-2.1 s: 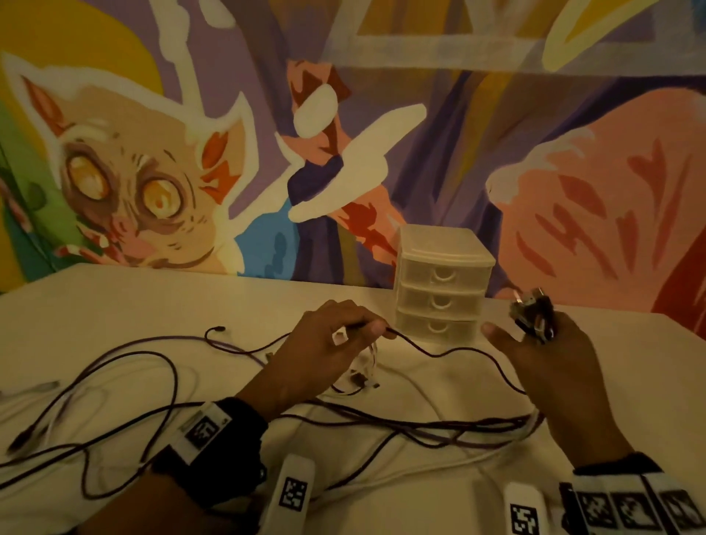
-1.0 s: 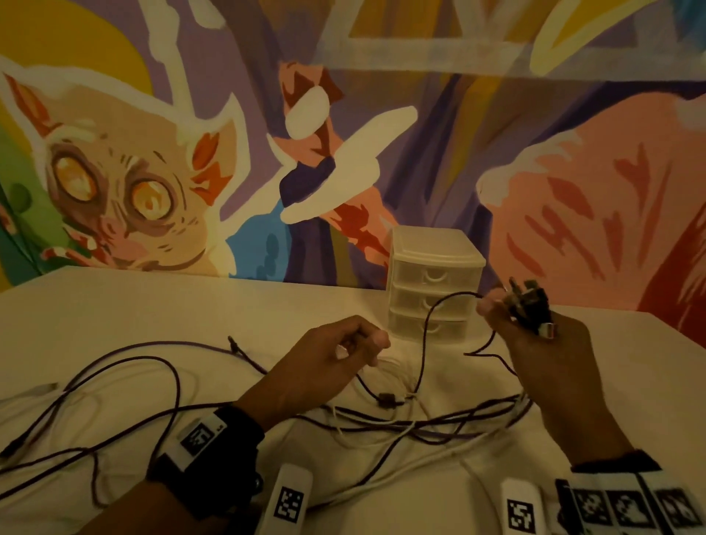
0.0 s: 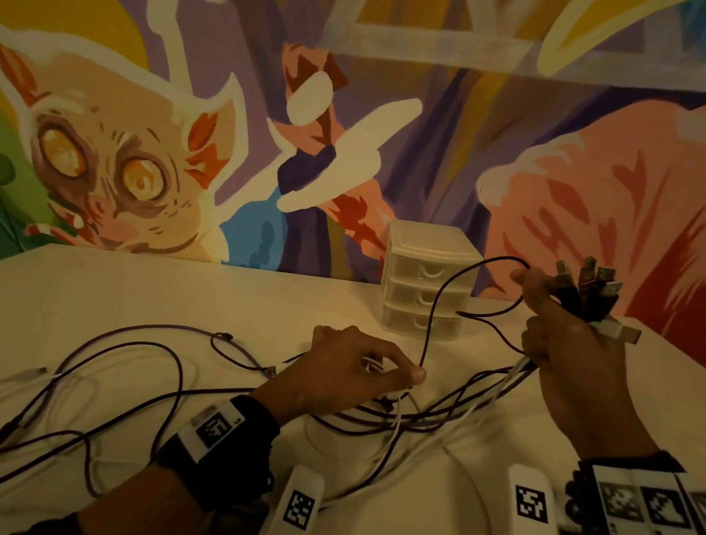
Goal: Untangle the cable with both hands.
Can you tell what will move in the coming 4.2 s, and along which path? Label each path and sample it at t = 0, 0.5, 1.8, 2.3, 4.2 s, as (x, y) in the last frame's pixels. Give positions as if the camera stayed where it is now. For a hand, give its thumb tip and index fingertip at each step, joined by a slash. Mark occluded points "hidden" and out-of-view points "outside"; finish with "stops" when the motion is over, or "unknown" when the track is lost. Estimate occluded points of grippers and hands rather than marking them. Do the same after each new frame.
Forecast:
bundle of dark and white cables: (425, 419) (408, 420) (406, 416) (405, 421) (373, 427)
thin white USB cable: (388, 425) (342, 410) (328, 362) (365, 373) (346, 366)
left hand: (420, 367)/(417, 364) (383, 338)/(385, 351) (348, 321)/(348, 324) (388, 331)/(389, 328) (172, 282)/(199, 244)
right hand: (536, 279)/(521, 279) (454, 334)/(448, 327) (489, 342)/(496, 313) (433, 351)/(418, 344) (563, 266)/(595, 325)

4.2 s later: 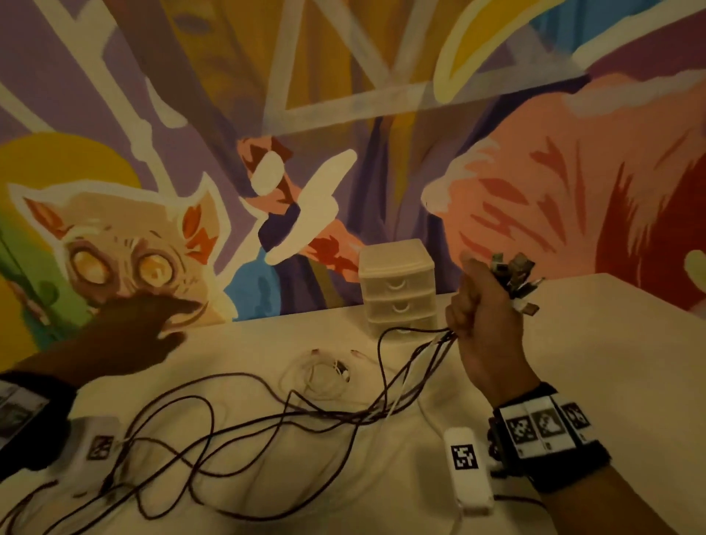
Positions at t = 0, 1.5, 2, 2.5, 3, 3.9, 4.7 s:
bundle of dark and white cables: (347, 417) (334, 309) (321, 421) (346, 424) (344, 425) (338, 421) (345, 427)
pale pink cable: (428, 421) (428, 421) (428, 421) (428, 421) (428, 421) (303, 320) (361, 317)
left hand: (193, 348)/(207, 313) (185, 285)/(153, 303) (200, 402)/(185, 397) (354, 349)/(354, 346) (309, 345)/(293, 354) (298, 267)/(296, 282) (372, 328)/(380, 332)
right hand: (462, 262)/(483, 302) (518, 265)/(544, 297) (423, 303)/(459, 330) (411, 324)/(459, 340) (408, 332)/(454, 346) (406, 327)/(450, 344) (399, 317)/(412, 337)

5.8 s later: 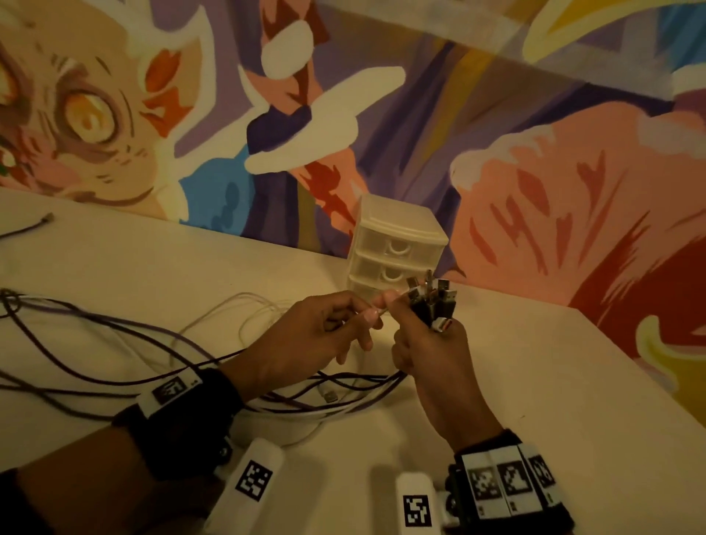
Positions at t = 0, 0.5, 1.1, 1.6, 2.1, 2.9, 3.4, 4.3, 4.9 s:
bundle of dark and white cables: (309, 406) (345, 361) (326, 414) (317, 384) (319, 389) (337, 365) (325, 375) (374, 383) (375, 412)
pale pink cable: (359, 314) (384, 303) (373, 352) (378, 278) (365, 295) (401, 267) (353, 155) (436, 361) (441, 394)
thin white USB cable: (259, 320) (259, 320) (259, 320) (259, 320) (259, 320) (259, 320) (259, 320) (259, 320) (326, 344)
left hand: (373, 314)/(378, 325) (352, 302)/(342, 313) (362, 285)/(361, 291) (322, 259)/(324, 283) (345, 277)/(353, 305) (349, 275)/(350, 311) (220, 127)/(237, 154) (385, 291)/(359, 338) (305, 367)/(319, 358)
right hand: (395, 295)/(383, 311) (487, 278)/(470, 296) (377, 313)/(375, 315) (442, 295)/(451, 293) (406, 320)/(390, 312) (463, 291)/(472, 281) (517, 273)/(514, 283) (562, 282)/(571, 335) (512, 279)/(536, 327)

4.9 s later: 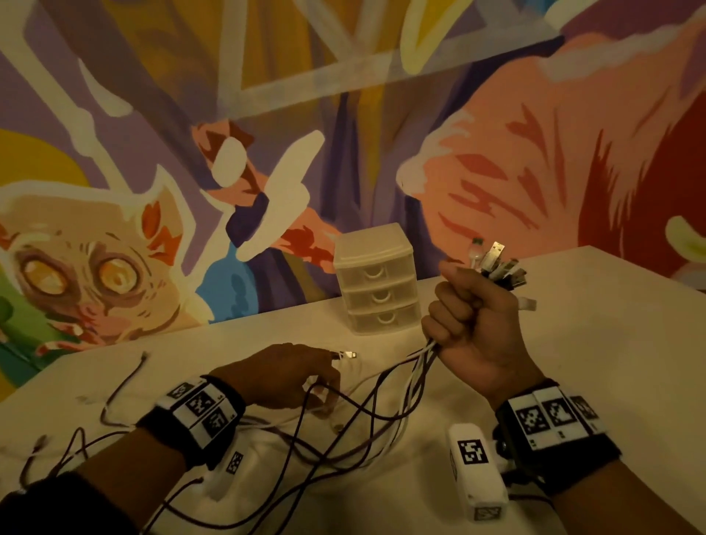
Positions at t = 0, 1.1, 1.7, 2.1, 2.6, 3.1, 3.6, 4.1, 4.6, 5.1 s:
bundle of dark and white cables: (370, 425) (355, 415) (339, 434) (332, 436) (337, 440) (336, 438) (346, 439) stops
thin white USB cable: (336, 381) (324, 324) (319, 346) (331, 352) (328, 375) (322, 383) (338, 357) (366, 316) (372, 310) (359, 317)
left hand: (328, 406)/(338, 394) (242, 319)/(242, 321) (289, 311)/(298, 306) (314, 316)/(326, 310) (320, 351)/(307, 395) (308, 378)/(294, 373) (337, 336)/(332, 332) (322, 337)/(313, 330) (360, 361)/(356, 326) (346, 334)/(340, 338)
right hand: (441, 272)/(477, 302) (492, 269)/(503, 282) (384, 303)/(392, 310) (351, 354)/(348, 325) (383, 308)/(380, 307) (374, 317)/(386, 344) (388, 347)/(362, 345) (441, 272)/(428, 280) (420, 279)/(412, 283) (405, 283)/(394, 308)

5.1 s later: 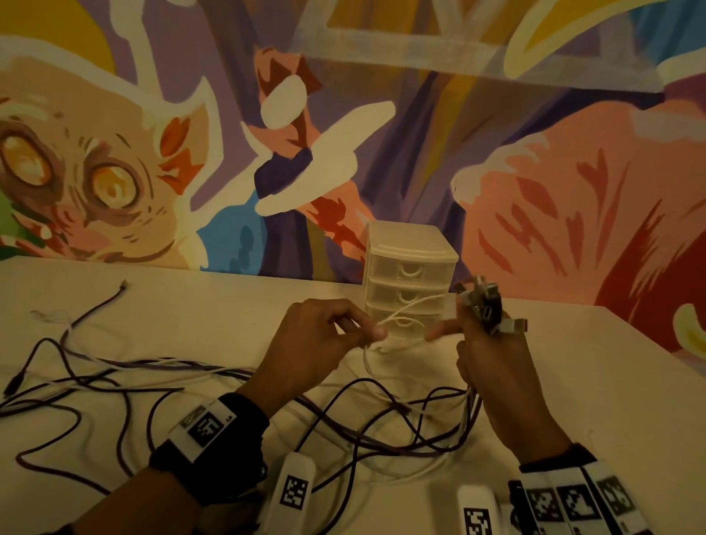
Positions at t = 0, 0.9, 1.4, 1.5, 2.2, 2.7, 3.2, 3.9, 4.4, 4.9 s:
bundle of dark and white cables: (359, 441) (363, 444) (355, 433) (355, 433) (374, 436) (379, 438) (380, 435) (344, 430) (364, 438) (371, 445)
thin white USB cable: (403, 314) (386, 338) (421, 285) (418, 274) (454, 322) (430, 288) (430, 289) (293, 338) (377, 388) (402, 413)
left hand: (384, 330)/(373, 332) (359, 314)/(364, 326) (183, 280)/(187, 271) (148, 277)/(146, 267) (427, 353)/(419, 348) (426, 379)/(426, 330) (433, 350)/(421, 348) (205, 257)/(220, 264) (384, 323)/(393, 315) (397, 341)/(394, 329)
right hand: (467, 294)/(444, 316) (406, 350)/(407, 359) (474, 295)/(492, 314) (469, 296)/(475, 306) (482, 290)/(485, 309) (497, 289)/(494, 296) (499, 287)/(492, 294) (441, 311)/(453, 340) (435, 305)/(416, 338) (389, 372)/(402, 374)

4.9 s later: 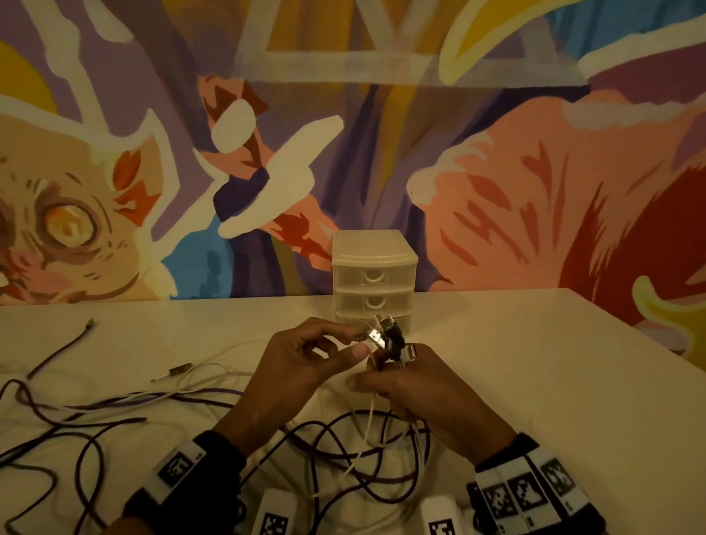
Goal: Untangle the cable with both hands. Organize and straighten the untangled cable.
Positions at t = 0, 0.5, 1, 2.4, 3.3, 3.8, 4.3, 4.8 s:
bundle of dark and white cables: (342, 454) (334, 458) (343, 438) (327, 381) (356, 284) (368, 282) (273, 238) (354, 370)
thin white USB cable: (370, 419) (388, 431) (403, 383) (337, 288) hidden hidden hidden hidden
left hand: (358, 349)/(356, 337) (360, 339)/(364, 326) (380, 368)/(370, 392) (100, 311)/(65, 358) (398, 297)/(393, 285) (267, 303)/(242, 334) (69, 200)/(37, 176) (385, 436)/(371, 327)
right hand: (354, 380)/(368, 381) (375, 325)/(382, 338) (477, 282)/(484, 317) (527, 269)/(522, 270) (313, 93)/(354, 111) (530, 182)/(556, 198) (492, 230)/(518, 265) (393, 252)/(412, 305)

